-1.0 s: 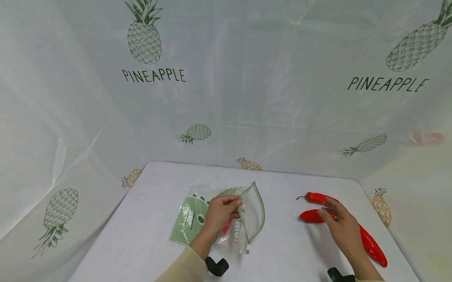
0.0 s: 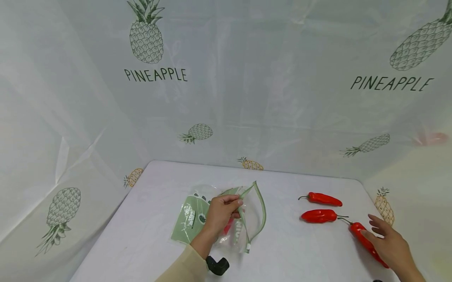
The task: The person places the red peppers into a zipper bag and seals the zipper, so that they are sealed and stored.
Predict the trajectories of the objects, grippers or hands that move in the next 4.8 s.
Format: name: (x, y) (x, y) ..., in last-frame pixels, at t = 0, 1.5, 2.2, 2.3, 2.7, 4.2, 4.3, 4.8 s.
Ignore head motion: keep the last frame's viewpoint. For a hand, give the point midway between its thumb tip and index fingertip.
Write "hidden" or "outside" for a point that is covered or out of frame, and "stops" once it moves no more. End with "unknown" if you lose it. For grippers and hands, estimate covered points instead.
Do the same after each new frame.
large red pepper: (367, 243) (354, 235) (335, 221) (331, 219) (321, 215) (281, 208) (278, 209) (265, 210)
right hand: (372, 227) (365, 229) (345, 210) (341, 209) (330, 206) (287, 198) (284, 198) (271, 199)

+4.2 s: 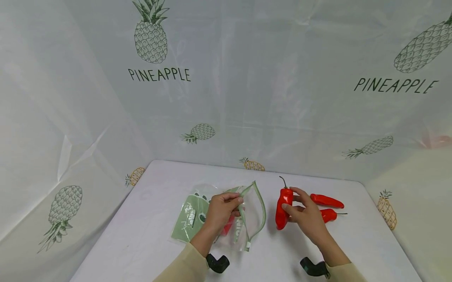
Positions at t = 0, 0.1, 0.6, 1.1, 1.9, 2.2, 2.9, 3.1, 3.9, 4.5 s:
large red pepper: (284, 208) (281, 209) (268, 210) (254, 217) (251, 224) (251, 217) (239, 225) stops
left hand: (244, 200) (244, 200) (246, 201) (246, 195) (243, 190) (247, 193) (244, 193) (243, 193) (245, 198) (245, 199)
right hand: (289, 199) (286, 200) (273, 200) (259, 209) (250, 216) (251, 207) (248, 206) (249, 205) (266, 195) (301, 199)

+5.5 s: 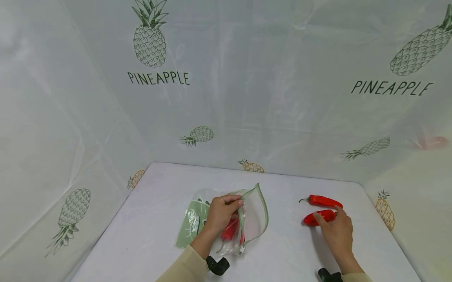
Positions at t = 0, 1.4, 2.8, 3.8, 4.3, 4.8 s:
red pepper: (319, 218) (315, 215) (304, 210) (286, 210) (275, 215) (264, 220)
right hand: (332, 216) (326, 211) (311, 204) (291, 201) (278, 205) (267, 208)

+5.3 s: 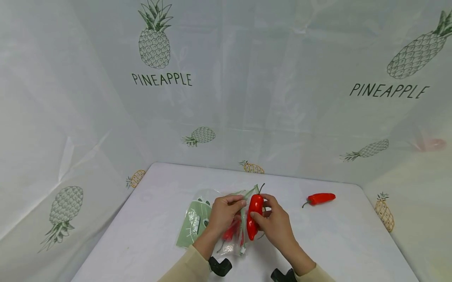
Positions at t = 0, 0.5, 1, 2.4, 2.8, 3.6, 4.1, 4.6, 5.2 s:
red pepper: (254, 216) (251, 219) (249, 225) (242, 234) (242, 234) (243, 236) (243, 236) (243, 235) (247, 229)
right hand: (258, 208) (251, 211) (248, 220) (252, 208) (259, 205) (282, 199) (302, 191) (321, 187) (325, 189)

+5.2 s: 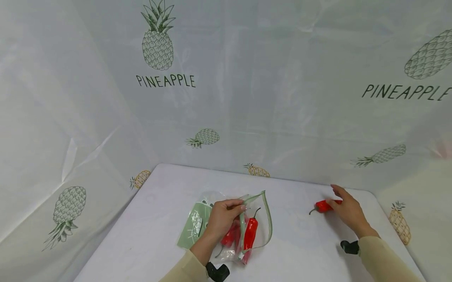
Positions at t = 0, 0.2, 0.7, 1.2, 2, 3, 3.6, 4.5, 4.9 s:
red pepper with curved stem: (328, 205) (328, 205) (329, 208) (322, 209) (304, 204) (303, 206) (295, 210) (267, 236) (262, 238)
right hand: (334, 195) (334, 197) (336, 203) (327, 210) (309, 205) (307, 202) (299, 203) (266, 224) (259, 227)

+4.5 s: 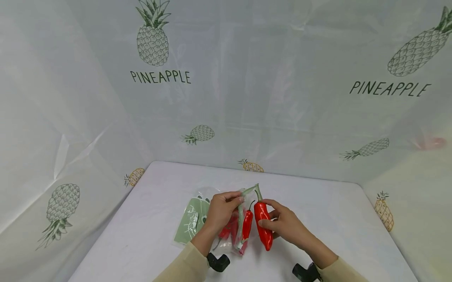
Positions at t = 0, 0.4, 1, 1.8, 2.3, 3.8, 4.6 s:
clear zipper bag with green print: (220, 219) (219, 219) (220, 219) (231, 207) stops
red pepper with curved stem: (263, 225) (259, 227) (253, 222) (253, 218) (247, 225) (246, 225) (242, 230)
left hand: (246, 199) (247, 199) (248, 200) (256, 205) (255, 204) (249, 206) (248, 214)
right hand: (261, 215) (255, 219) (249, 214) (258, 205) (252, 213) (275, 196) (275, 206)

